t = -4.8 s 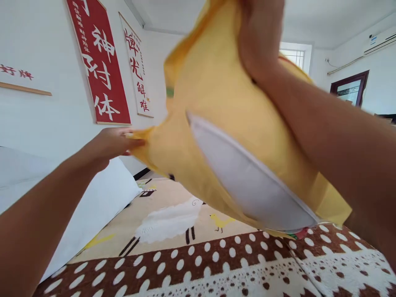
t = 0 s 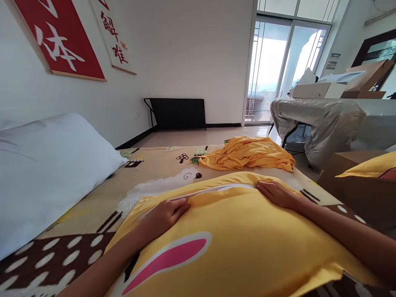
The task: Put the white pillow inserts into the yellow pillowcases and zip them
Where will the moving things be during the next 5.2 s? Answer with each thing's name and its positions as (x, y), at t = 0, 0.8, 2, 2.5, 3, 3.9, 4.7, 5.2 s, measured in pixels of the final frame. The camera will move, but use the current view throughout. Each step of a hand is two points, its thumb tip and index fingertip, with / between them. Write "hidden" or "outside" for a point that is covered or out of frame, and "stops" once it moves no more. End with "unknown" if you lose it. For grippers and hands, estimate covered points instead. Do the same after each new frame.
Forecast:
pillow in yellow rabbit-print pillowcase: (226, 235) (200, 232) (205, 221) (207, 225) (213, 236) (224, 236) (216, 235) (205, 238)
left hand: (190, 205)/(186, 215) (80, 195)/(82, 177) (111, 258)/(123, 252) (69, 178)/(78, 181) (259, 234)/(260, 204) (178, 208)/(189, 193) (159, 240)/(165, 239) unknown
right hand: (258, 186)/(260, 193) (290, 152)/(286, 156) (279, 179)/(272, 166) (279, 161)/(267, 157) (251, 168)/(243, 165) (271, 205)/(264, 207) (241, 189)/(239, 183) (277, 170)/(268, 164)

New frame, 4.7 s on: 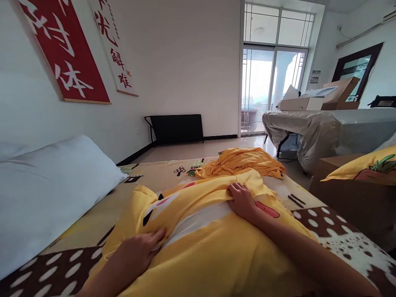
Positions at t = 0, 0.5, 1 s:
pillow in yellow rabbit-print pillowcase: (207, 239) (197, 242) (208, 237)
right hand: (230, 197)/(228, 191) (257, 177)/(251, 173) (243, 193)/(240, 191)

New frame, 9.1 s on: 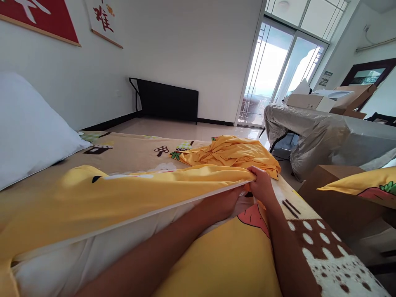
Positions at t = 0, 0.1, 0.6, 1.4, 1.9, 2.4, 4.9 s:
pillow in yellow rabbit-print pillowcase: (148, 227) (148, 228) (150, 227) (148, 231) (150, 228) (151, 227) (163, 219)
left hand: (245, 194)/(251, 183) (243, 191)/(250, 183) (248, 205)/(250, 202) (244, 184)/(248, 180) (242, 183)/(244, 176) (241, 180)/(240, 173) (230, 189)/(232, 191)
right hand: (251, 182)/(244, 177) (250, 182)/(243, 177) (251, 183)/(242, 177) (247, 184)/(241, 182) (246, 185)/(242, 184) (247, 185)/(243, 183) (261, 164)/(251, 166)

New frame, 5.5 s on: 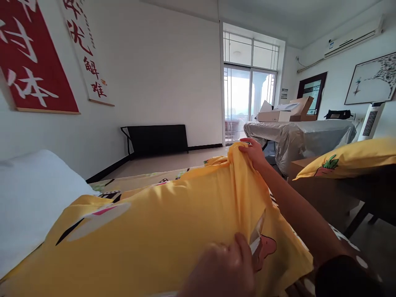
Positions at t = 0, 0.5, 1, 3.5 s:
pillow in yellow rabbit-print pillowcase: (167, 235) (175, 246) (127, 221) (166, 207)
left hand: (231, 265)/(238, 257) (184, 187)/(184, 189) (146, 138)/(120, 146) (215, 131)/(213, 129)
right hand: (239, 147)/(241, 140) (264, 125)/(276, 113) (250, 123)/(254, 110) (225, 204)/(217, 200)

